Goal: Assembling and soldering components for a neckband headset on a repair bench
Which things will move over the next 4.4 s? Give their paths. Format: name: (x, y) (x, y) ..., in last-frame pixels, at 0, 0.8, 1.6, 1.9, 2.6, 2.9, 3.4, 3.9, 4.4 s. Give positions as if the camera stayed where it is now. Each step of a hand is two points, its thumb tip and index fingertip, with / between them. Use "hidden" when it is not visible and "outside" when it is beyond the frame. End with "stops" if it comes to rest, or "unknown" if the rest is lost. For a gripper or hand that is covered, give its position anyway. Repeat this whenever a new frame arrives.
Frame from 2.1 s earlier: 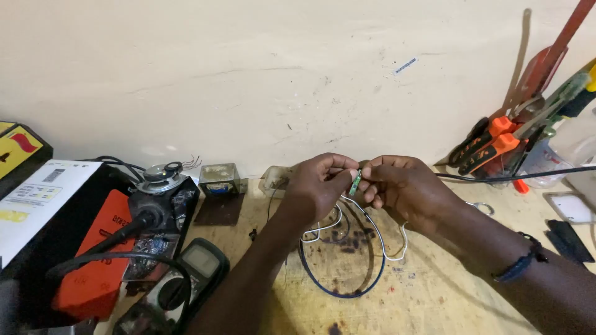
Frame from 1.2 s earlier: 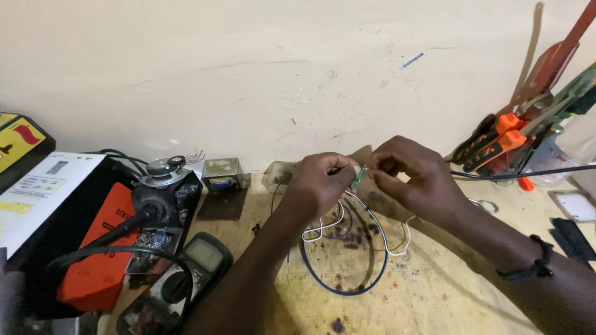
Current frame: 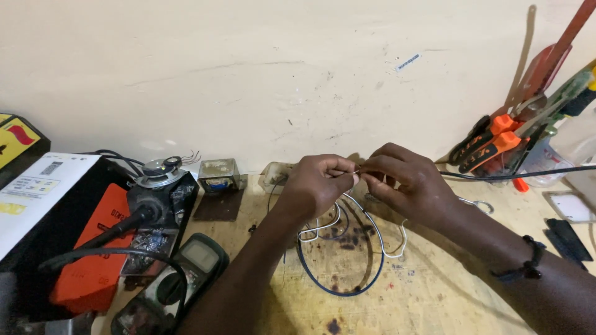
left hand: (355, 180)/(358, 170) (352, 175)/(358, 167) (352, 169)/(360, 163) (353, 171)/(358, 166) (355, 171)/(359, 167) (357, 169)/(359, 169) (355, 172)/(357, 171) (357, 176)/(360, 176) (357, 177)/(358, 180)

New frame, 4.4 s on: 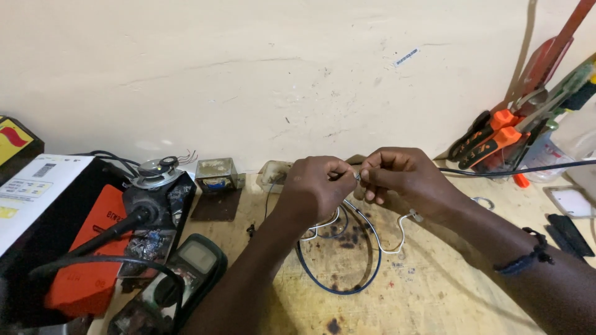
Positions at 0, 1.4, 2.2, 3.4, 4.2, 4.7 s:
blue neckband headset with circuit board and white wires: (343, 234) (345, 252) (335, 258) (334, 234) stops
black soldering iron: (115, 229) (115, 229) (175, 155) (452, 131) (424, 175) (422, 180)
left hand: (355, 175)/(356, 178) (349, 179)/(348, 195) (345, 177)/(346, 184) (341, 168)/(343, 177) (339, 173)/(339, 189) (338, 177)/(342, 191)
right hand: (362, 177)/(359, 175) (253, 189)/(240, 174) (115, 171)/(141, 160) (425, 133)/(463, 119) (398, 171)/(426, 164) (394, 178)/(419, 169)

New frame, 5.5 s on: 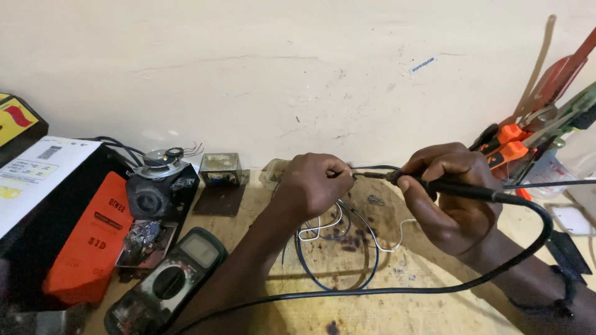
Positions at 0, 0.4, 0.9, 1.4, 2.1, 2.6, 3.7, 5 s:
blue neckband headset with circuit board and white wires: (340, 234) (340, 234) (340, 235) (340, 235) (340, 235) (340, 235) (334, 254) (363, 225)
black soldering iron: (432, 184) (431, 184) (429, 186) (425, 190) (435, 195) (442, 191) (95, 200) (130, 234)
left hand: (348, 178)/(332, 190) (349, 177)/(350, 189) (349, 177)/(351, 189) (350, 177)/(354, 188) (350, 177)/(349, 188) (350, 177)/(330, 186) (358, 188)/(366, 186) (376, 149)/(379, 146)
right hand: (404, 180)/(428, 175) (402, 177)/(426, 177) (399, 177)/(417, 193) (398, 183)/(424, 183) (411, 184)/(435, 186) (421, 175)/(446, 182) (62, 215)/(81, 223) (389, 170)/(382, 161)

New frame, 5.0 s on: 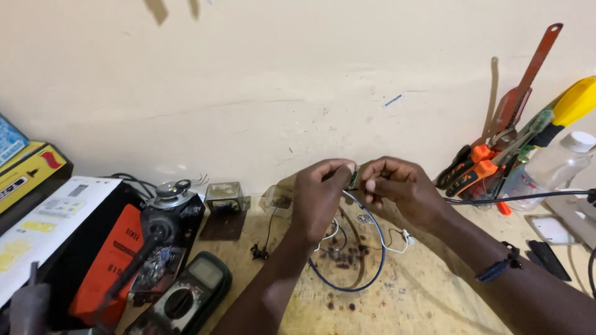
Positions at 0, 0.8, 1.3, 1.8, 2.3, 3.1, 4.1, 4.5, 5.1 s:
blue neckband headset with circuit board and white wires: (348, 235) (345, 232) (352, 223) (356, 216) (354, 218) (340, 209) (331, 210) (332, 210) (325, 210)
left hand: (351, 166)/(355, 163) (334, 167)/(337, 164) (354, 190)/(353, 193) (366, 189)/(376, 188) (368, 188)/(369, 187) (332, 161)/(329, 154) (336, 166)/(335, 159) (338, 167)/(336, 159) (341, 169)/(341, 157)
right hand: (367, 183)/(361, 175) (346, 200)/(348, 187) (359, 184)/(356, 166) (360, 183)/(353, 155) (363, 177)/(354, 154) (372, 188)/(367, 186) (368, 207)/(372, 209) (369, 208)/(374, 210) (368, 206)/(364, 205)

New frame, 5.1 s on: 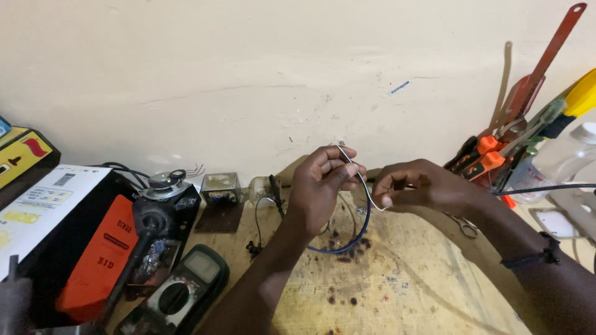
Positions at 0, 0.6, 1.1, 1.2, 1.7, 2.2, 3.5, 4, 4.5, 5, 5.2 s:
blue neckband headset with circuit board and white wires: (333, 207) (346, 220) (353, 228) (355, 228) (355, 227) (352, 224) (351, 225) (349, 246) stops
bunch of dark plastic casing pieces: (555, 251) (555, 251) (555, 251) (555, 251) (555, 251) (555, 251) (555, 251) (555, 251) (555, 251) (563, 264) (554, 264)
left hand: (353, 165)/(353, 153) (385, 198)/(388, 178) (392, 216)/(395, 199) (390, 207)/(393, 190) (375, 176)/(380, 179) (377, 181)/(378, 172) (374, 183)/(373, 170) (391, 212)/(384, 206) (390, 172)/(365, 201) (554, 254)/(577, 251) (541, 257)/(556, 253)
right hand: (379, 204)/(374, 203) (392, 155)/(377, 151) (393, 164)/(383, 151) (392, 164)/(383, 153) (389, 167)/(381, 152) (387, 165)/(382, 151) (391, 182)/(383, 159) (435, 188)/(422, 185) (366, 168)/(356, 167) (365, 176)/(358, 170) (362, 181)/(356, 176)

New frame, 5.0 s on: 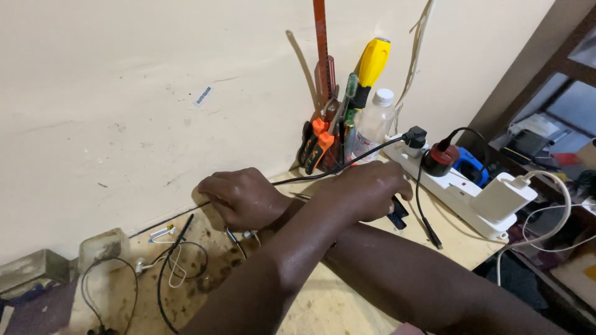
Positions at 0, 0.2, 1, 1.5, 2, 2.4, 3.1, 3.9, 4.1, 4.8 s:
blue neckband headset with circuit board and white wires: (200, 274) (200, 274) (200, 274) (200, 274) (200, 274) (200, 274) (200, 274) (200, 274) (200, 274) (215, 273)
bunch of dark plastic casing pieces: (397, 213) (394, 214) (246, 166) (275, 212) stops
single dark plastic casing piece: hidden hidden hidden (277, 207) (277, 207) (277, 207) (277, 207) (267, 211) (268, 214) (237, 194)
left hand: (388, 208)/(402, 199) (383, 212)/(392, 205) (225, 166)/(242, 155) (266, 216)/(270, 198) (169, 196)/(178, 191) (156, 203)/(167, 198) (194, 211)/(204, 214) (199, 213)/(205, 218) (197, 211)/(204, 219) (230, 225)/(223, 239)
right hand: (211, 195)/(201, 191) (208, 202)/(199, 199) (250, 181)/(264, 181) (262, 176)/(256, 179) (277, 187)/(260, 180) (278, 183)/(262, 177) (286, 191)/(275, 189) (271, 210)/(266, 205) (271, 215)/(268, 210) (238, 186)/(224, 178)

